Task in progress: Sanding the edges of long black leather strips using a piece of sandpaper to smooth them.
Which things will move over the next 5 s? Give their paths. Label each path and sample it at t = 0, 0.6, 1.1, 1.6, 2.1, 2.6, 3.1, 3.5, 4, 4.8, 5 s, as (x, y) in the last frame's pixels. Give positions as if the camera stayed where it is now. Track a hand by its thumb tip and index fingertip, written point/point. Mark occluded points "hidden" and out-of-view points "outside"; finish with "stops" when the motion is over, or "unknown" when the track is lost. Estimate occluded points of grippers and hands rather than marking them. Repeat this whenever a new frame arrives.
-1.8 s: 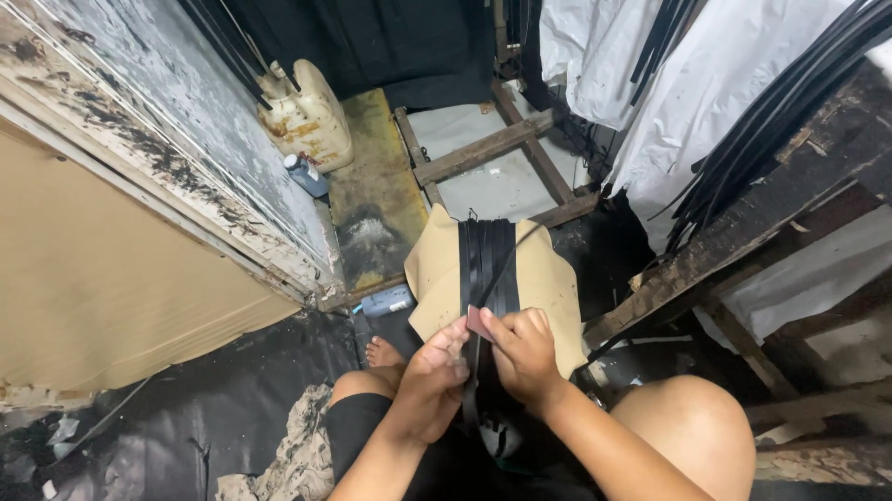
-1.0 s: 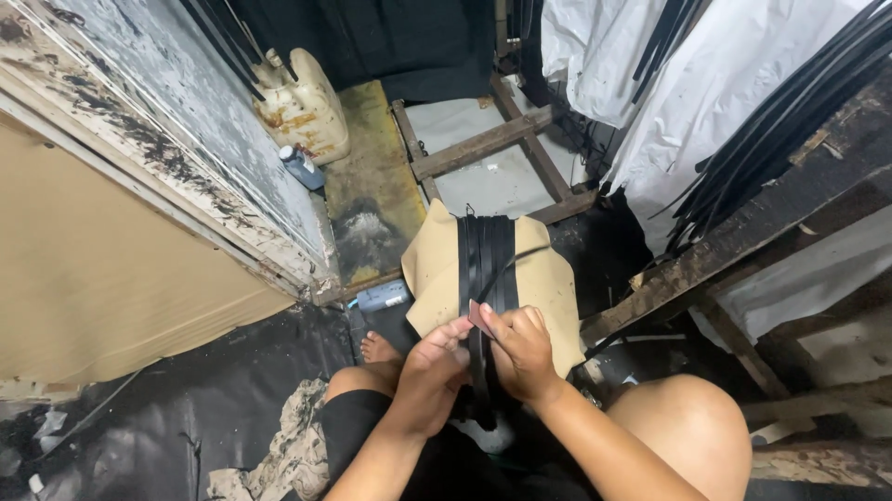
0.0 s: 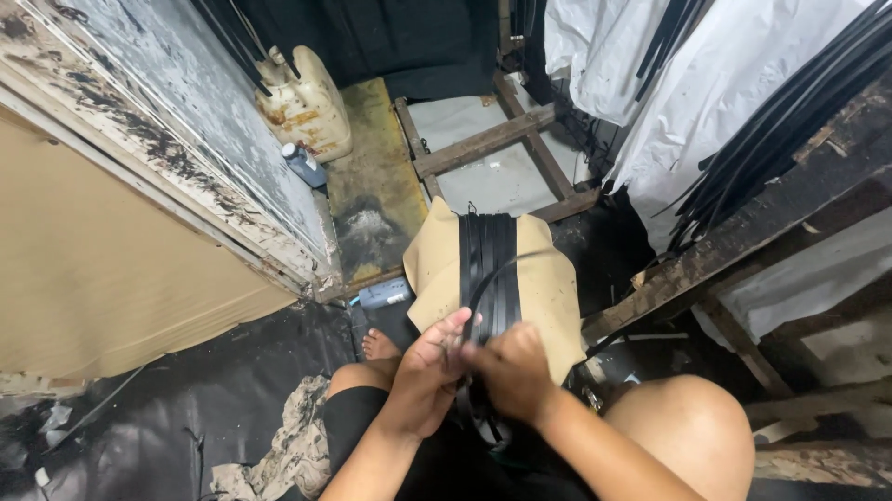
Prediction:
small reddish-brown sandpaper piece: (468, 354) (476, 330) (462, 346) (465, 328) (468, 340) (485, 307) (482, 312) (479, 317) (477, 317) (477, 321) (463, 356)
left hand: (465, 356)/(465, 313) (468, 359)/(473, 311) (464, 363)/(468, 314) (468, 347)/(471, 313) (465, 366)/(471, 317) (471, 361)/(479, 328) (472, 357)/(477, 327) (466, 350)/(475, 329) (471, 358)/(478, 313) (469, 350)/(477, 326) (471, 352)/(471, 310)
right hand: (471, 358)/(470, 354) (495, 335)/(480, 321) (471, 359)/(463, 349) (485, 335)/(471, 326) (491, 338)/(475, 327) (505, 316)/(492, 300) (495, 317)/(490, 303) (482, 318)/(484, 307) (505, 321)/(487, 311) (493, 325)/(484, 313) (483, 354)/(470, 348)

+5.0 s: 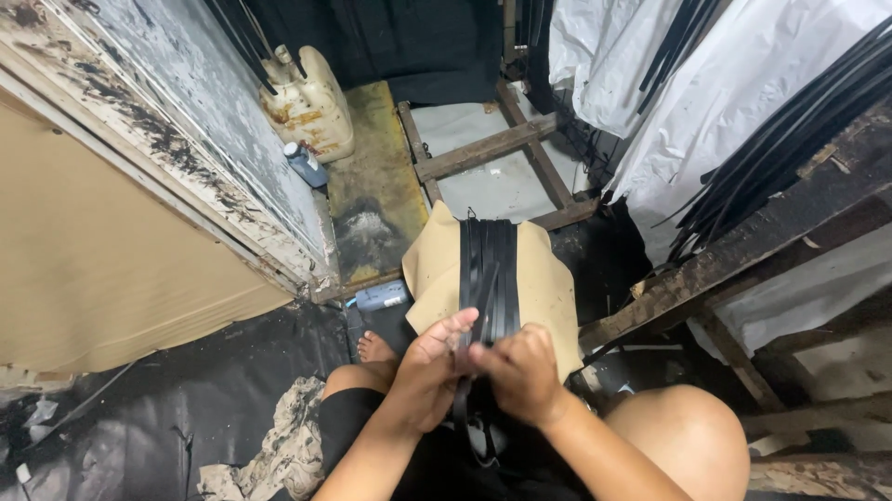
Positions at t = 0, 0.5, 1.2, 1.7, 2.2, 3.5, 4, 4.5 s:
small reddish-brown sandpaper piece: (467, 359) (493, 311) (478, 343) (484, 330) (501, 304) hidden hidden hidden
long black leather strip: (467, 354) (482, 357) (469, 364) (476, 362) (479, 362) outside outside outside
left hand: (475, 355)/(475, 313) (476, 377)/(488, 326) (470, 364)/(480, 317) (471, 371)/(485, 317) (471, 384)/(484, 336) (519, 274)/(539, 264) outside outside
right hand: (486, 357)/(474, 352) (504, 318)/(504, 307) (501, 344)/(488, 335) (501, 334)/(490, 325) (522, 316)/(503, 298) unknown

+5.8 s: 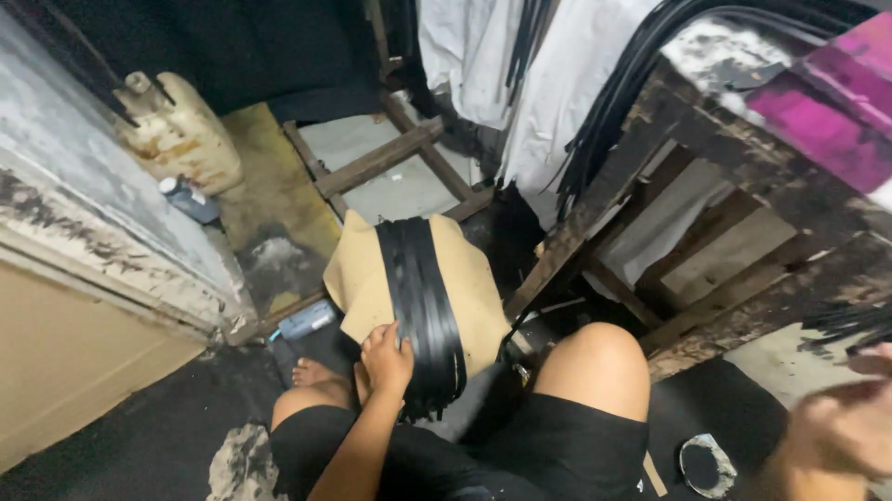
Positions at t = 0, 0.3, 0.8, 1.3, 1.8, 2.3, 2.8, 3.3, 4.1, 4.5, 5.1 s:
small reddish-brown sandpaper piece: hidden hidden (488, 248) (495, 251) (448, 292) (478, 250) (440, 277) (455, 265) (457, 149) (434, 247) (452, 249)
long black leather strip: hidden hidden hidden (431, 314) (449, 329) (463, 297) (429, 314) (446, 310) (442, 237) (440, 307) (416, 307)
left hand: (408, 342)/(399, 325) (446, 360)/(426, 347) (472, 351)/(448, 334) (439, 344)/(426, 337) (458, 349)/(449, 341) (454, 408)/(460, 394) (435, 355)/(430, 345) (436, 359)/(441, 354) (427, 359)/(430, 346) (444, 411)/(444, 406) (415, 345)/(410, 319)

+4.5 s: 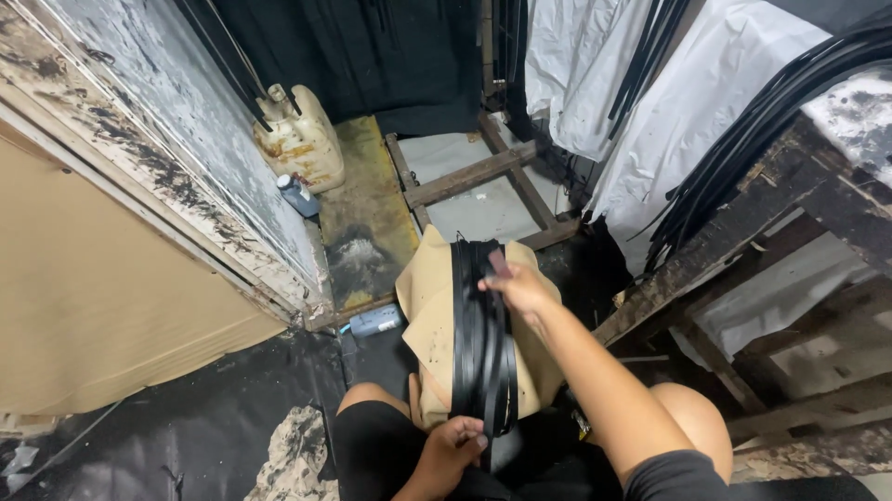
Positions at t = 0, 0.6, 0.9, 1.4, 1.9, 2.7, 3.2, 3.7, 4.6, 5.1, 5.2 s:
small reddish-brown sandpaper piece: (499, 264) (518, 271) (501, 308) (475, 377) (487, 344) (492, 341) (478, 363) (481, 349) (491, 339) (499, 319) (492, 332)
long black leather strip: (496, 327) (471, 326) (475, 322) (492, 325) (491, 322) (488, 333) (479, 331) (487, 320) (489, 335) (493, 348) (488, 359)
left hand: (484, 436)/(485, 430) (464, 366)/(463, 337) (466, 337)/(465, 299) (482, 350)/(484, 309) (484, 349)/(489, 308) (487, 360)/(490, 321) (478, 354)/(479, 316) (480, 359)/(486, 319) (483, 345)/(485, 319) (487, 356)/(493, 316) (486, 351)/(493, 310)
right hand: (485, 280)/(488, 267) (518, 291)/(516, 277) (510, 327)/(508, 296) (500, 372)/(481, 362) (512, 351)/(492, 334) (511, 346)/(492, 334) (504, 367)/(481, 350) (506, 356)/(483, 341) (511, 353)/(492, 332) (514, 338)/(491, 330) (515, 346)/(494, 326)

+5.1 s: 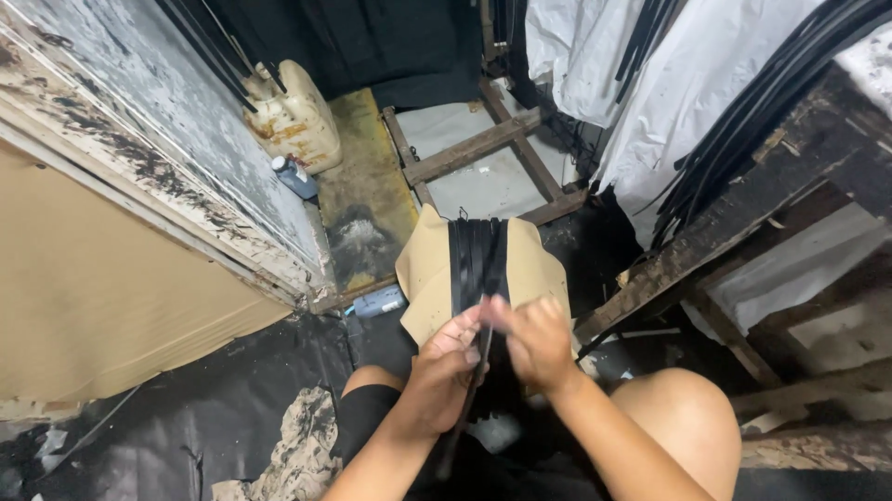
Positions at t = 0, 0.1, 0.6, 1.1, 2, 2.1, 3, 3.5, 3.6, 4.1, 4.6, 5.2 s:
small reddish-brown sandpaper piece: (489, 310) (481, 326) (482, 324) (484, 328) (490, 307) (490, 307) (469, 370) (502, 302) (498, 302) (532, 280) (585, 293) (563, 291)
long black leather strip: (484, 341) (478, 354) (481, 352) (475, 357) (492, 339) (493, 339) (477, 337) (492, 344) (491, 342) (486, 315) (462, 312) (474, 331)
left hand: (477, 350)/(485, 306) (476, 346)/(484, 300) (479, 344)/(483, 308) (481, 344)/(483, 299) (480, 329)/(483, 313) (480, 327)/(479, 314) (469, 350)/(478, 296) (484, 360)/(489, 314) (481, 346)/(488, 314) (467, 354)/(470, 335) (418, 358)/(426, 347) (454, 366)/(464, 339)
right hand: (505, 331)/(481, 323) (506, 339)/(482, 320) (498, 340)/(475, 326) (503, 341)/(482, 328) (505, 322)/(493, 298) (498, 327)/(494, 300) (495, 365)/(472, 353) (516, 313)/(506, 295) (515, 314)/(507, 291) (509, 283)/(523, 288) (552, 285)/(533, 281) (526, 292)/(508, 293)

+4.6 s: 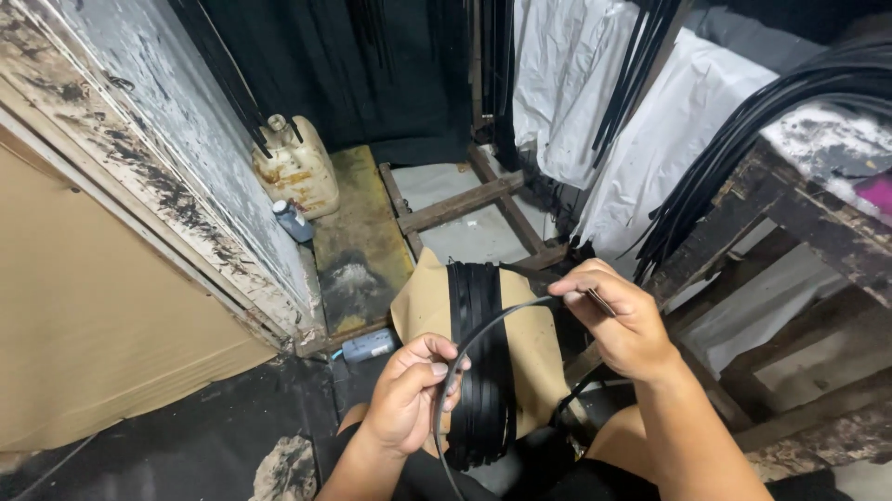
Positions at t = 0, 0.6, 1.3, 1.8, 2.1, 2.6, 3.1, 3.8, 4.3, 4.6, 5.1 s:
small reddish-brown sandpaper piece: (596, 301) (579, 298) (488, 354) (509, 326) (515, 316) (485, 382) (498, 358) (497, 345) (488, 368) (482, 374) (514, 322)
long black leather strip: (488, 321) (500, 336) (493, 330) (498, 343) (500, 349) (495, 348) (498, 352) (492, 366) (493, 344) (490, 344) (495, 353)
left hand: (443, 368)/(451, 358) (482, 369)/(489, 346) (486, 355)/(494, 304) (489, 364)/(500, 315) (489, 368)/(499, 321) (484, 367)/(497, 322) (492, 355)/(494, 322) (489, 368)/(494, 321) (487, 365)/(489, 317) (485, 366)/(490, 318) (485, 371)/(492, 324)
right hand: (569, 295)/(553, 291) (548, 301)/(532, 301) (512, 352)/(496, 335) (524, 343)/(510, 326) (518, 335)/(512, 327) (504, 374)/(486, 370) (511, 358)/(496, 349) (508, 348)/(498, 332) (507, 364)/(490, 352) (503, 367)/(486, 363) (521, 337)/(509, 320)

